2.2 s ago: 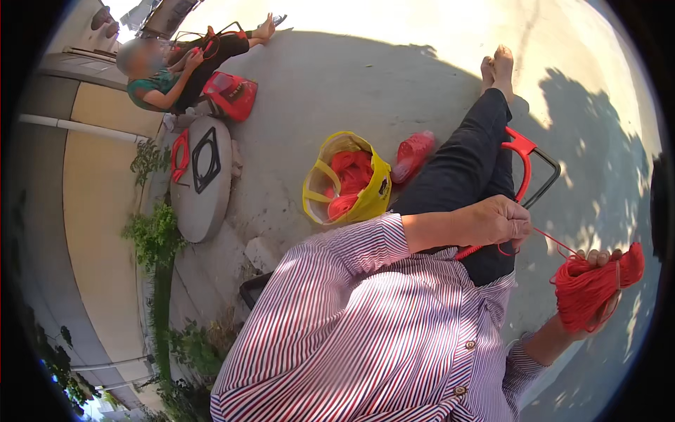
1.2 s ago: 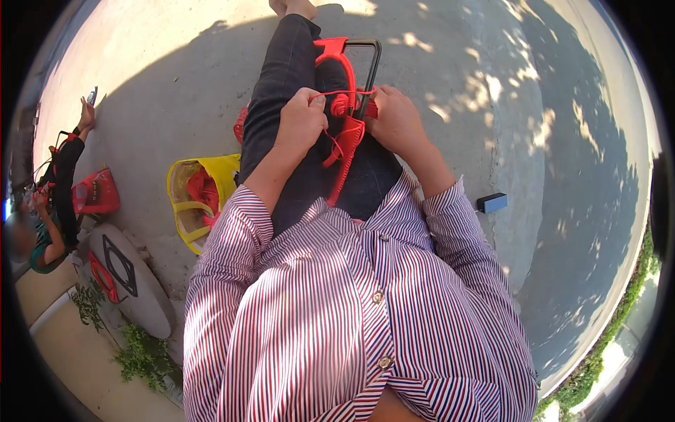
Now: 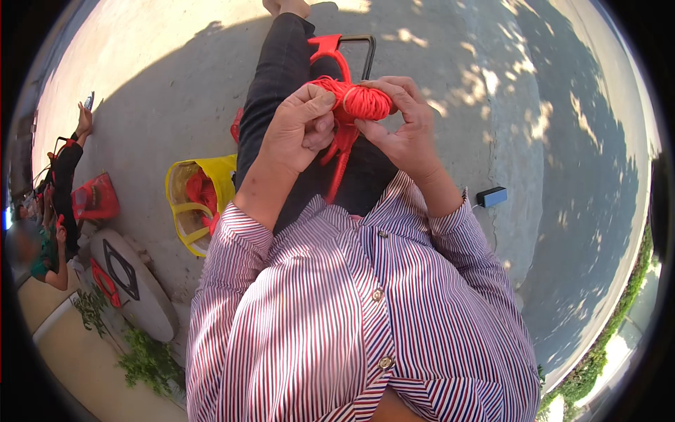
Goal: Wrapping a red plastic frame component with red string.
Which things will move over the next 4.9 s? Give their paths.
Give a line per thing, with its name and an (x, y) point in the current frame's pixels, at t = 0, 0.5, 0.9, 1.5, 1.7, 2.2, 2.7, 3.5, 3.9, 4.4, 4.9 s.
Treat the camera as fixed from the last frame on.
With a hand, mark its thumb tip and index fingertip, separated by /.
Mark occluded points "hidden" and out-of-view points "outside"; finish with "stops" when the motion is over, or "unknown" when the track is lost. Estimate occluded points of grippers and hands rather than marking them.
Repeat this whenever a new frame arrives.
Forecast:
bundle of red string: (350, 100) (480, 122) (531, 143) (410, 134) (403, 133) (396, 133) (452, 152) (501, 164) (492, 159) (398, 135) (404, 135)
left hand: (326, 94)/(325, 104) (334, 97)/(331, 98) (333, 95)/(333, 94) (351, 97)/(346, 95) (351, 98)/(345, 94) (329, 96)/(326, 94) (330, 100)/(330, 96) (336, 118)/(348, 116) (343, 111)/(368, 113) (341, 111)/(368, 109) (338, 115)/(367, 115)
right hand: (363, 123)/(364, 87) (523, 113)/(499, 77) (558, 137)/(550, 130) (403, 112)/(389, 89) (394, 115)/(379, 93) (387, 123)/(383, 117) (457, 139)/(447, 123) (525, 153)/(513, 134) (494, 137)/(491, 130) (382, 131)/(374, 113) (386, 134)/(384, 128)

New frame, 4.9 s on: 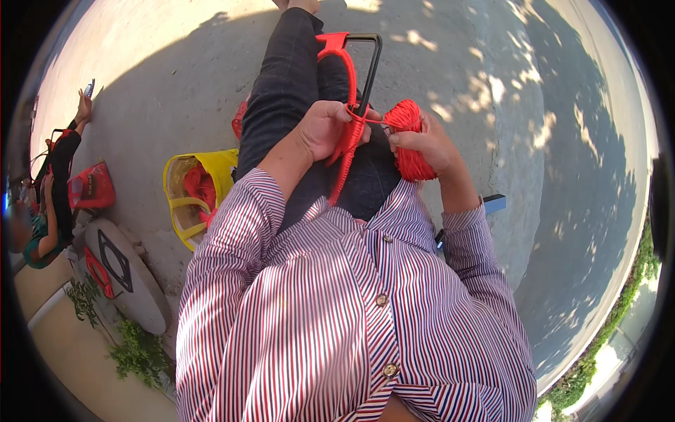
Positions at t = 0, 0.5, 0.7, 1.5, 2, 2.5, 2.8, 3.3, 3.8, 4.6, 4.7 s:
bundle of red string: (410, 140) (411, 143) (412, 144) (424, 174) (437, 182) (431, 183) (442, 173) (394, 141) (336, 100) (517, 177) (512, 169)
red plastic frame with black metal bar: (355, 121) (356, 120) (356, 120) (357, 118) (358, 121) (361, 120) (361, 119) (357, 88) (355, 119) stops
left hand: (344, 116)/(374, 117) (344, 115)/(370, 118) (342, 113)/(365, 117) (345, 103)/(366, 120) (349, 106)/(367, 120) (351, 106)/(364, 119) (345, 108)/(359, 111) (391, 174)/(399, 112) (321, 101)/(327, 89) (371, 137)/(358, 103) (371, 138)/(359, 103)
right hand: (393, 138)/(390, 131) (396, 138)/(394, 130) (397, 140)/(396, 131) (408, 174)/(414, 164) (420, 178)/(425, 172) (417, 181)/(420, 177) (435, 154)/(432, 147) (430, 165)/(389, 131) (359, 123)/(365, 103) (546, 183)/(526, 160) (544, 167)/(525, 146)

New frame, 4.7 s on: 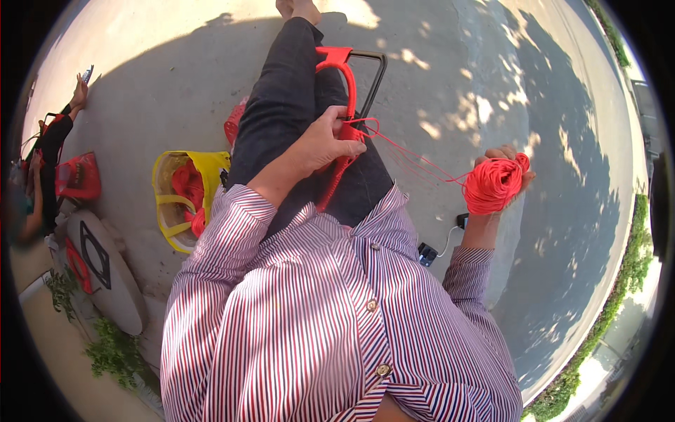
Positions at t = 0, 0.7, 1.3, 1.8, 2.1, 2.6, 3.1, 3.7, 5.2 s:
bundle of red string: (496, 184) (417, 192) (389, 252) (364, 136) (337, 87) (500, 142) (395, 160) (448, 170) (366, 135)
red plastic frame with black metal bar: (351, 127) (353, 128) (350, 128) (350, 128) (350, 128) (350, 128) (355, 126) (354, 129) (375, 63)
left hand: (363, 148)/(354, 115) (365, 147)/(356, 122) (365, 111)/(362, 92) (342, 99)/(340, 101) (349, 108)/(340, 100) (333, 110)/(338, 103) (345, 125)/(357, 114) (344, 121)/(359, 116) (374, 150)/(383, 114)
right hand: (527, 182)/(510, 162) (421, 159)/(421, 145) (408, 264)/(376, 223) (352, 126)/(353, 111) (355, 134)/(364, 103) (522, 155)/(515, 121) (388, 147)/(378, 134) (467, 152)/(452, 149) (429, 164)/(386, 135)

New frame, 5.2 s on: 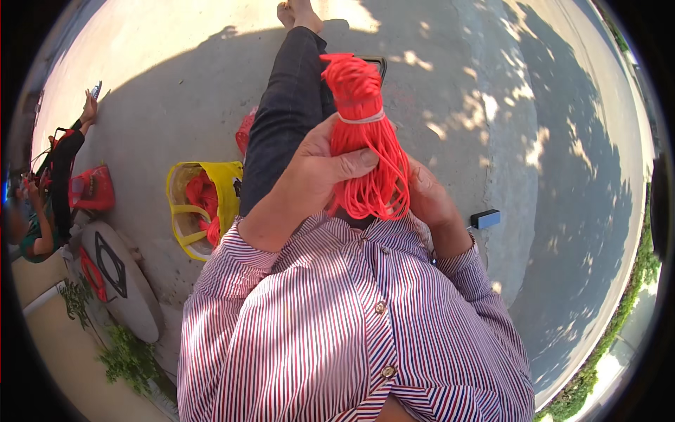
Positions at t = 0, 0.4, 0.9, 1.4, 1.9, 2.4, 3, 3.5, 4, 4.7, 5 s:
bundle of red string: (366, 139) (321, 104) (405, 120) (450, 166) (398, 162) (407, 204) (406, 132) (326, 109) (374, 120) (409, 109) (447, 145)
red plastic frame with black metal bar: (369, 69) (358, 133) (353, 131) (357, 131) (359, 131) (362, 132) (356, 131) stops
left hand: (374, 153)/(381, 118) (329, 110)/(331, 104) (357, 138)/(348, 109) (371, 147)/(360, 123) (372, 143)/(361, 122) (374, 146)/(364, 126) (340, 95)/(340, 98) (364, 120)/(352, 115) (315, 98)/(322, 105) (312, 86)/(332, 86) (340, 113)/(351, 109)
right hand: (431, 164)/(388, 138) (364, 132)/(366, 113) (440, 139)/(430, 115) (465, 141)/(454, 134) (383, 147)/(390, 134) (394, 181)/(392, 171) (410, 145)/(403, 130) (363, 145)/(367, 115) (392, 126)/(399, 107) (444, 87)/(433, 81) (476, 102)/(454, 105)

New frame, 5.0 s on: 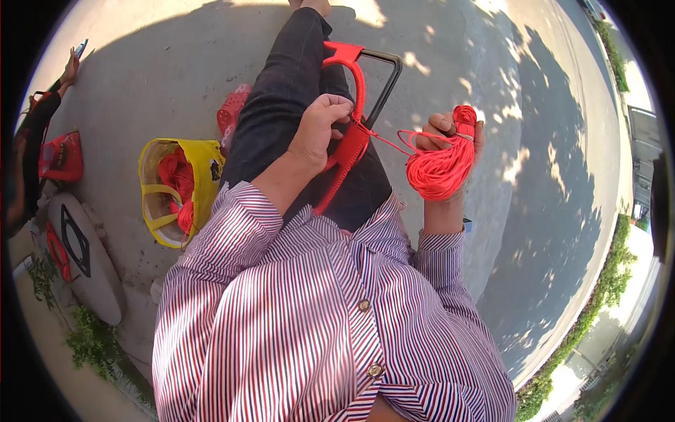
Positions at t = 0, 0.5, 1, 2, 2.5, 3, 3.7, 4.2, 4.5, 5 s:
bundle of red string: (444, 158) (397, 174) (420, 169) (481, 196) (328, 201) (323, 182) (307, 203) (323, 188) (364, 199) (364, 199)
scissors with red and cream handles: hidden hidden hidden hidden hidden hidden hidden (207, 191) (315, 174) (383, 150)
left hand: (339, 107)/(350, 104) (345, 126)/(363, 119) (348, 122)/(363, 120) (345, 111)/(358, 116) (261, 162)/(264, 150) (179, 203)/(179, 205) (166, 203)/(163, 202) (182, 174)/(190, 161) (322, 147)/(325, 148) (370, 125)/(369, 133)
right hand: (479, 123)/(460, 122) (385, 151)/(382, 156) (419, 142)/(412, 145) (502, 196)/(493, 181) (330, 223)/(331, 174) (339, 196)/(342, 154) (320, 228)/(317, 199) (341, 195)/(339, 176) (348, 199)/(363, 173) (378, 175)/(391, 157)

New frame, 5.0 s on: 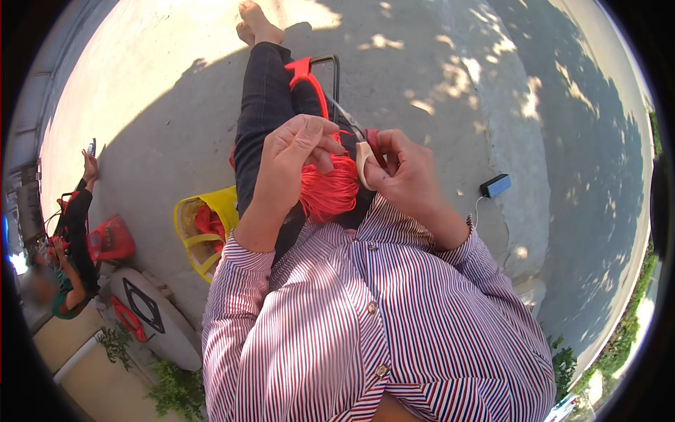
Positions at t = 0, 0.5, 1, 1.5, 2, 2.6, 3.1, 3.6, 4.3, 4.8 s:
bundle of red string: (329, 188) (329, 188) (329, 188) (329, 188) (332, 196) (309, 202) (306, 198) (315, 221) (371, 155) (353, 143)
scissors with red and cream handles: (360, 140) (384, 148) (370, 164) (340, 156) (420, 89) (193, 218) (215, 237) hidden hidden hidden
left hand: (324, 125)/(332, 132) (332, 148)/(324, 155) unknown
right hand: (364, 165)/(371, 143) (381, 159)/(384, 157) (367, 174)/(372, 187) (332, 175)/(352, 177) (410, 97)/(397, 121) (321, 199)/(319, 173) (324, 211)/(322, 174) (339, 225)/(317, 192) (366, 150)/(361, 135) (340, 146)/(340, 122)

